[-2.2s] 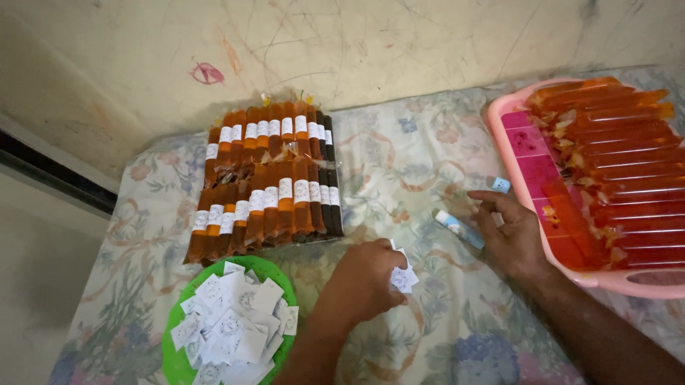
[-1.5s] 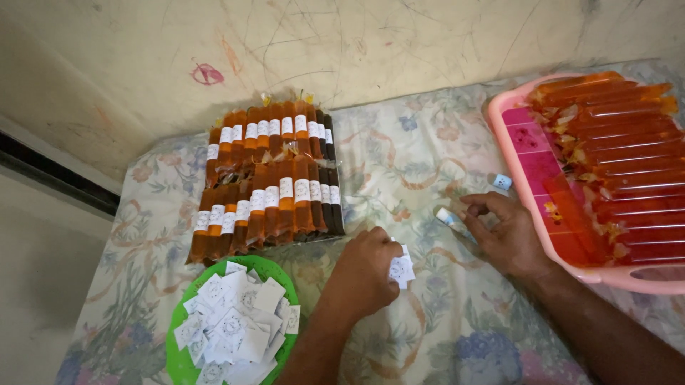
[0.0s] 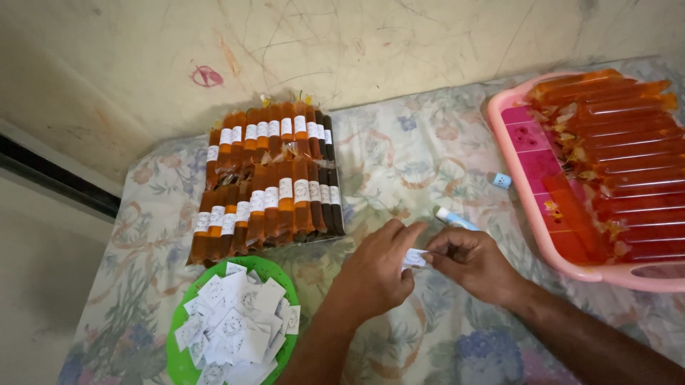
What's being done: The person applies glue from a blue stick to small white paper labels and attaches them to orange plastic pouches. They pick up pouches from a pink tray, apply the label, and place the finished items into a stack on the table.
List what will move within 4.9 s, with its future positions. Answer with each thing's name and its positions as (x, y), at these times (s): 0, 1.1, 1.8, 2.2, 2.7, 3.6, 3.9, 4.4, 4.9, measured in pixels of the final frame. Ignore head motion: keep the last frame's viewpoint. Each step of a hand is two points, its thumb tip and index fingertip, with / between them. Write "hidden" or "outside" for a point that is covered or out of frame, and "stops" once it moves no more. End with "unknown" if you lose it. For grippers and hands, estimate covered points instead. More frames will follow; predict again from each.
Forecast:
blue glue stick: (458, 220) (458, 220) (458, 220) (458, 220) (456, 212) (464, 203) (468, 200) (478, 199) (454, 231)
small white paper label: (414, 258) (432, 222) (415, 226) (415, 223) (412, 220) (404, 215) (405, 215) (399, 214) (405, 218)
left hand: (403, 271)/(425, 226) (402, 230)/(411, 219) (404, 220)/(406, 221) (407, 226)/(405, 223) (405, 223)/(404, 223) (399, 221)/(397, 222) (398, 220)/(397, 221) (393, 218)/(391, 223) (398, 224)/(394, 228)
right hand: (426, 257)/(429, 256) (447, 223)/(447, 220) (450, 229)/(448, 223) (458, 231)/(467, 205) (453, 220)/(457, 201) (459, 208)/(464, 203) (463, 205)/(474, 198) (477, 199)/(475, 191) (442, 238)/(444, 220)

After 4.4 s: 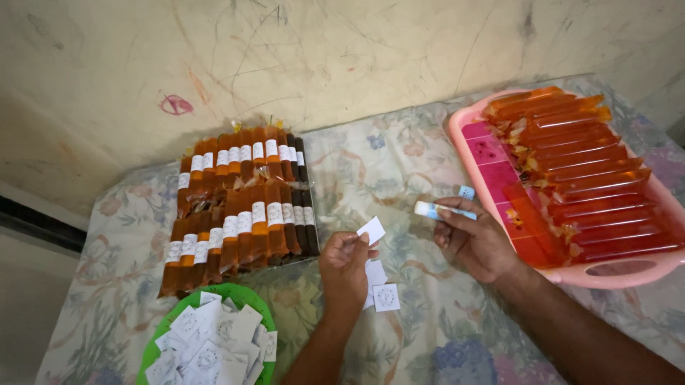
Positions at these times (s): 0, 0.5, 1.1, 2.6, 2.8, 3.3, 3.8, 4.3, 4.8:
blue glue stick: (444, 213) (422, 245) (407, 263) (419, 250) (432, 236) (431, 235) (405, 264) (412, 256) (428, 245)
left hand: (365, 236)/(363, 240) (370, 241)/(367, 245) (375, 242)/(373, 251) (377, 243)/(377, 247) (375, 242)/(375, 249) (375, 242)/(378, 246) (375, 242)/(375, 247) (375, 241)/(373, 247) (380, 241)/(380, 241)
right hand: (442, 213)/(440, 205) (411, 253)/(412, 235) (397, 273)/(393, 248) (404, 256)/(406, 237) (417, 239)/(420, 222) (419, 238)/(420, 221) (394, 272)/(392, 249) (400, 262)/(397, 241) (416, 250)/(417, 233)

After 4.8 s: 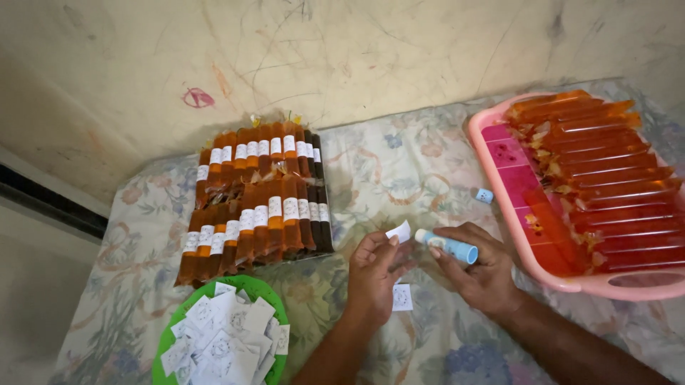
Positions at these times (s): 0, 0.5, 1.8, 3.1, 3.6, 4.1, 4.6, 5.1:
blue glue stick: (446, 245) (442, 251) (441, 248) (439, 250) (437, 253) (459, 228) (458, 230) (434, 254)
small white paper label: (398, 233) (403, 238) (404, 235) (406, 231) stops
left hand: (395, 239)/(395, 239) (399, 242)/(399, 241) (394, 242)/(402, 228) (379, 241)/(403, 222) (376, 240)/(404, 224) (370, 239)/(406, 224) (378, 240)/(412, 225) (382, 243)/(413, 223)
right hand: (433, 250)/(435, 232) (428, 256)/(430, 236) (427, 252)/(430, 231) (425, 257)/(425, 238) (424, 258)/(424, 239) (444, 228)/(447, 216) (445, 229)/(445, 217) (419, 262)/(420, 242)

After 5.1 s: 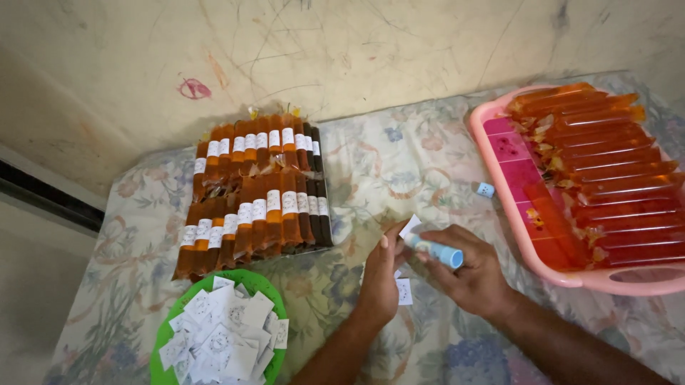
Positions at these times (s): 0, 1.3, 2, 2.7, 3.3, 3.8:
blue glue stick: (435, 249) (447, 247) (447, 244) (434, 253) (443, 239) (448, 235)
left hand: (382, 238)/(413, 218) (397, 235)/(397, 237) (394, 237)/(395, 239) (392, 237)/(393, 235) (399, 238)/(399, 229) (381, 239)/(398, 220)
right hand: (419, 257)/(421, 237) (435, 252)/(434, 234) (434, 249)/(434, 228) (422, 260)/(420, 237) (429, 243)/(431, 224) (434, 237)/(436, 222)

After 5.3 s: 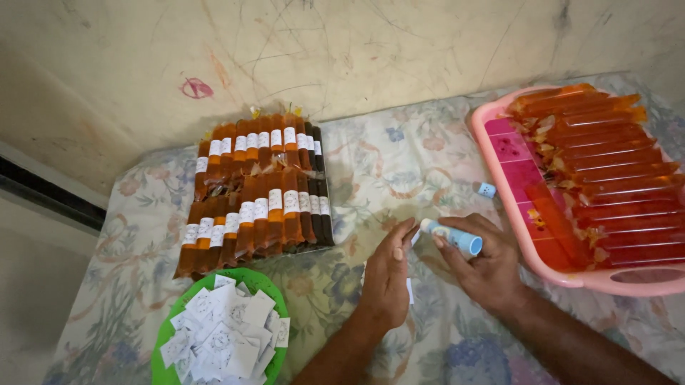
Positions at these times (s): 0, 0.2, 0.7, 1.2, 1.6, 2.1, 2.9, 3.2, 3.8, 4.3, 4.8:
blue glue stick: (452, 235) (437, 253) (442, 248) (452, 237) (453, 238) (448, 243) (451, 242) (466, 230) (461, 235) stops
left hand: (399, 250)/(411, 220) (399, 254)/(406, 216) (410, 260)/(406, 210) (418, 268)/(408, 213) (424, 271)/(409, 212) (420, 270)/(407, 208) (380, 251)/(401, 212) (407, 239)/(419, 225) (408, 250)/(412, 231) (410, 247)/(409, 226) (417, 247)/(411, 225)
right hand: (438, 237)/(440, 221) (422, 259)/(422, 237) (426, 254)/(425, 234) (437, 238)/(438, 224) (438, 241)/(439, 225) (436, 249)/(434, 230) (437, 249)/(436, 228) (451, 234)/(453, 217) (446, 239)/(445, 224) stops

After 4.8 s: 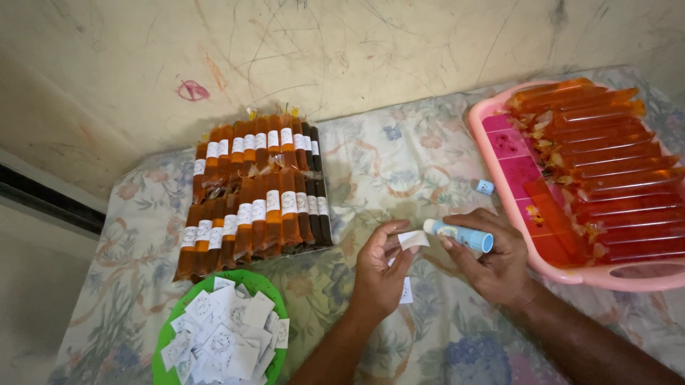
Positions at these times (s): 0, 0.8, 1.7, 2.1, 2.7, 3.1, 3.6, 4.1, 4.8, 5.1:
blue glue stick: (459, 234) (461, 233) (457, 235) (454, 238) (441, 248) (440, 249) (451, 239) (446, 239) (453, 239) (446, 245)
left hand: (414, 246)/(409, 224) (409, 246)/(417, 236) (403, 250)/(413, 244) (406, 238)/(410, 231) (408, 241)/(415, 228) (405, 239)/(420, 234) (399, 234)/(413, 233) (396, 235)/(415, 230) (394, 234)/(409, 231) (395, 233)/(416, 236)
right hand: (444, 240)/(444, 221) (447, 236)/(447, 220) (441, 239)/(441, 222) (439, 243)/(439, 224) (428, 255)/(428, 235) (426, 256)/(426, 237) (438, 244)/(440, 223) (433, 246)/(436, 223) (445, 245)/(444, 223) (432, 254)/(431, 230)

